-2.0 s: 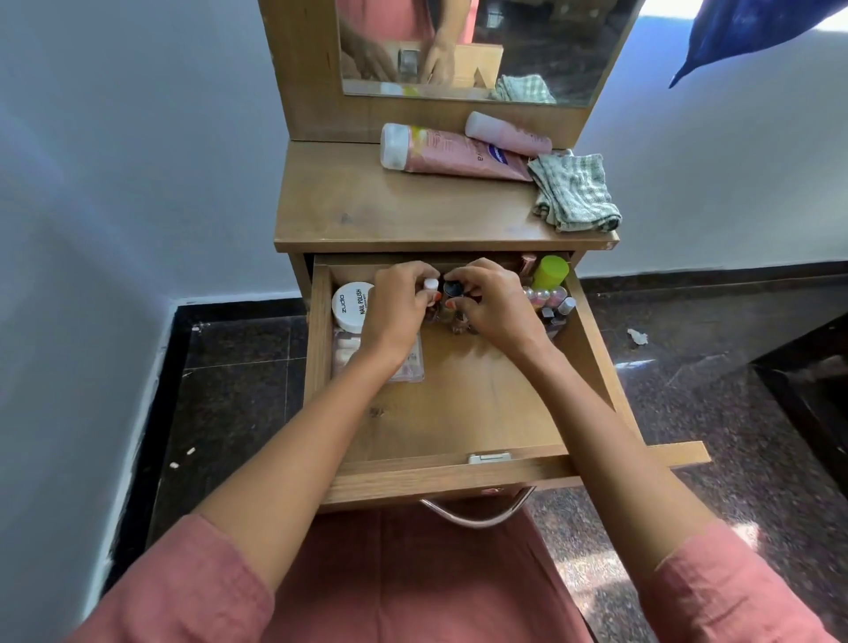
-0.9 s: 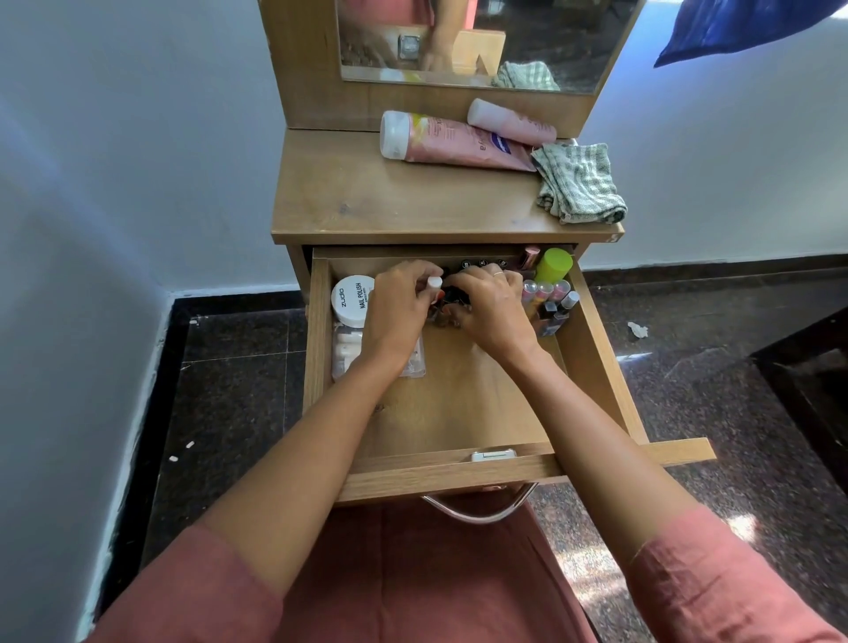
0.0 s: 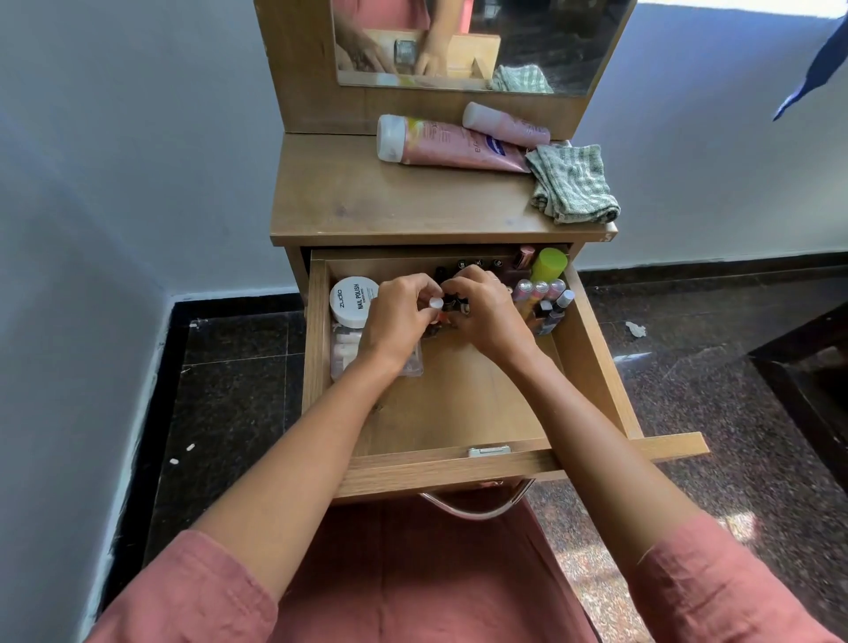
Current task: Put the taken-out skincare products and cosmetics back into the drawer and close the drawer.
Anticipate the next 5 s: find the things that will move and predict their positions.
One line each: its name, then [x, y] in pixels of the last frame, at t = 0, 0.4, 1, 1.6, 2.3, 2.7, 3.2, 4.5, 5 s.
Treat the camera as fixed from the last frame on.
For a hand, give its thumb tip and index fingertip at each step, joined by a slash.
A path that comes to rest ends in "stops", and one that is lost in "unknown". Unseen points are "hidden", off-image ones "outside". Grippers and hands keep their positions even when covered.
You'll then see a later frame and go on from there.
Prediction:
large pink lotion tube: [452, 146] [452, 146] [452, 146] [452, 146] [452, 146] [452, 146] [452, 146] [432, 167] [457, 309]
small pink bottle: [506, 126] [506, 126] [506, 126] [506, 126] [506, 126] [506, 126] [503, 123] [483, 144] [505, 280]
left hand: [439, 306]/[441, 294] [434, 305]/[433, 283] [432, 300]/[433, 278] [429, 303]/[432, 290] [433, 299]/[437, 278] [416, 191]/[417, 184] [399, 122]/[364, 106] [364, 132]/[358, 148] [390, 279]/[386, 278]
right hand: [448, 314]/[441, 287] [451, 301]/[441, 276] [454, 299]/[447, 281] [457, 301]/[448, 282] [460, 286]/[452, 272] [489, 211]/[480, 201] [528, 136]/[510, 101] [492, 171]/[477, 131] [509, 304]/[486, 261]

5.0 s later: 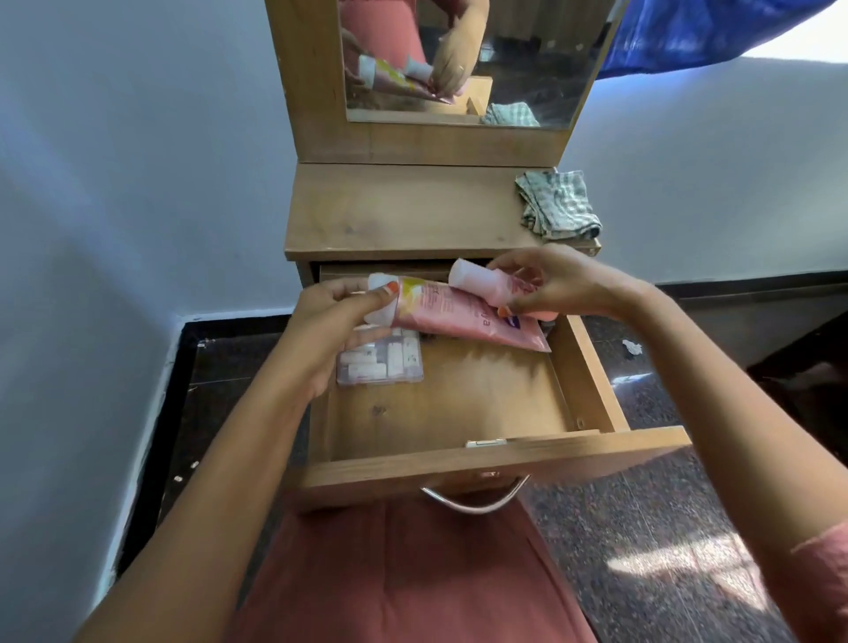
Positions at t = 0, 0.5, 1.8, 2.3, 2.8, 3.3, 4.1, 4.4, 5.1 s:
wooden drawer: [461, 391] [461, 391] [461, 391] [461, 391] [461, 391] [461, 391] [461, 391] [457, 388] [453, 373]
large pink lotion tube: [454, 313] [478, 389] [498, 411] [495, 408] [494, 410] [496, 410] [506, 414] stops
small pink bottle: [497, 286] [513, 365] [512, 360] [517, 359] [519, 365] [518, 365] [523, 372] stops
left hand: [393, 285]/[390, 285] [444, 368]/[425, 352] [485, 354]/[478, 345] [484, 356]/[479, 348] [484, 365]/[482, 358] [484, 369]/[482, 351] [490, 488]/[503, 474] [464, 521]/[480, 501] [457, 491]/[458, 498]
right hand: [501, 309]/[480, 271] [517, 382]/[499, 346] [520, 372]/[492, 338] [494, 410]/[481, 381] [499, 414]/[488, 374] [502, 402]/[493, 371] [508, 483]/[495, 472] [490, 521]/[479, 506] [478, 488]/[474, 489]

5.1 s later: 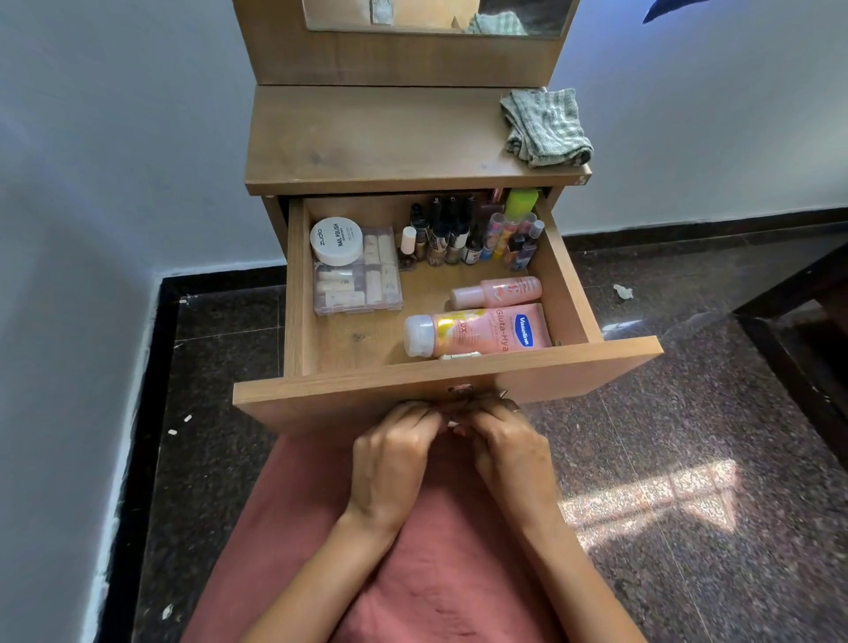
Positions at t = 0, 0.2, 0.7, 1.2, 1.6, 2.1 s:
wooden drawer: [435, 313] [432, 294] [429, 261] [423, 238] [418, 231] [416, 228]
left hand: [438, 427]/[439, 434] [433, 397]/[432, 405] [424, 319]/[421, 323] [414, 265]/[412, 272] [405, 249]/[411, 250] [399, 243]/[411, 244]
right hand: [459, 424]/[455, 425] [459, 403]/[451, 398] [448, 320]/[443, 319] [437, 279]/[431, 286] [431, 258]/[430, 260] [430, 245]/[426, 244]

